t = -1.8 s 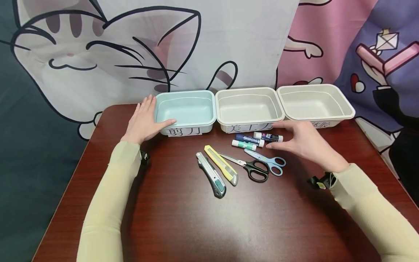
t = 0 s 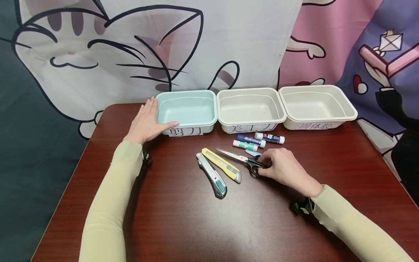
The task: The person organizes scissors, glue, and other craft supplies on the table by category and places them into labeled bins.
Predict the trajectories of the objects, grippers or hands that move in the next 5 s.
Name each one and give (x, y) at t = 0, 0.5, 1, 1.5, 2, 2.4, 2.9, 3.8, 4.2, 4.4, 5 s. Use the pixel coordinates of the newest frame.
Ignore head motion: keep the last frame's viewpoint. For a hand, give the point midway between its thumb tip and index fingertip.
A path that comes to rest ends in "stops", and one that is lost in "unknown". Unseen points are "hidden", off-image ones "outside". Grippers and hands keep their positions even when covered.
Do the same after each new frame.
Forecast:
black-handled scissors: (247, 162) (243, 140) (221, 111) (198, 94) (191, 101) (191, 119) stops
right hand: (259, 167) (256, 146) (235, 117) (211, 99) (201, 101) (200, 98) (218, 100) (253, 115) (268, 132) (274, 140) (278, 156)

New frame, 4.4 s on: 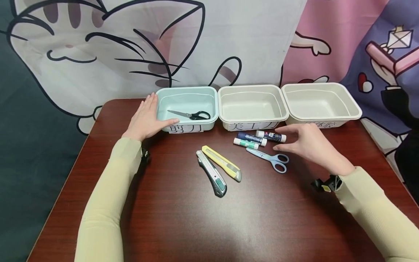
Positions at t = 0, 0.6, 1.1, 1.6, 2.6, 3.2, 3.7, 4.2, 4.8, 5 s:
light blue scissors: (270, 159) (270, 159) (270, 159) (270, 159) (270, 148) (263, 135) (251, 114) (231, 88) (198, 84) (194, 102)
right hand: (276, 139) (280, 155) (281, 163) (280, 164) (281, 155) (273, 136) (261, 115) (241, 90) (207, 85) (201, 91)

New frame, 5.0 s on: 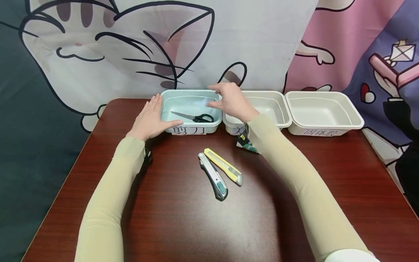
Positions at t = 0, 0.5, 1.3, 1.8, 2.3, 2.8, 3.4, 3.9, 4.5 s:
right hand: (207, 94) (213, 93) (224, 92) (229, 99) (232, 112) (230, 132) (228, 156) (225, 166) (222, 168)

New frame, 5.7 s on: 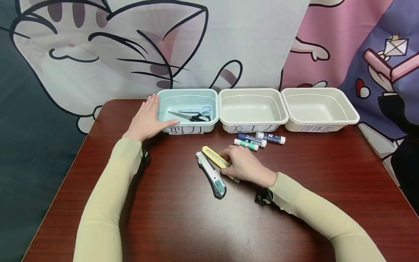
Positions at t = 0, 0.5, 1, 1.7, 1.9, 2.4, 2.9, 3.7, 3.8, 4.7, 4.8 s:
yellow utility knife: (221, 164) (221, 163) (223, 159) (228, 152) (229, 149) (237, 144) (250, 133) (263, 123) (266, 121) (268, 90) (266, 87)
right hand: (220, 164) (220, 163) (222, 159) (226, 152) (228, 150) (236, 144) (250, 133) (264, 124) (265, 121) (268, 91) (267, 90)

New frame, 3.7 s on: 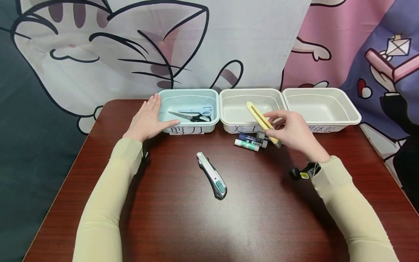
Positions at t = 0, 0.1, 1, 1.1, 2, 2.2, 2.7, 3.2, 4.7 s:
yellow utility knife: (264, 124) (266, 121) (268, 90) (266, 88) (255, 106) (253, 106) (251, 111) stops
right hand: (265, 124) (266, 121) (269, 91) (268, 90) (256, 106) (255, 105) (255, 103) (254, 100) (250, 116)

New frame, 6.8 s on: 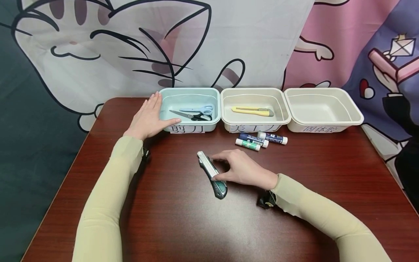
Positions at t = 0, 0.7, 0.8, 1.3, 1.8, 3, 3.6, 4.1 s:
silver and green utility knife: (213, 175) (211, 174) (211, 174) (213, 169) (215, 169) (218, 163) (225, 146) (237, 132)
right hand: (211, 168) (205, 171) (205, 171) (210, 169) (213, 170) (216, 165) (224, 148) (236, 134)

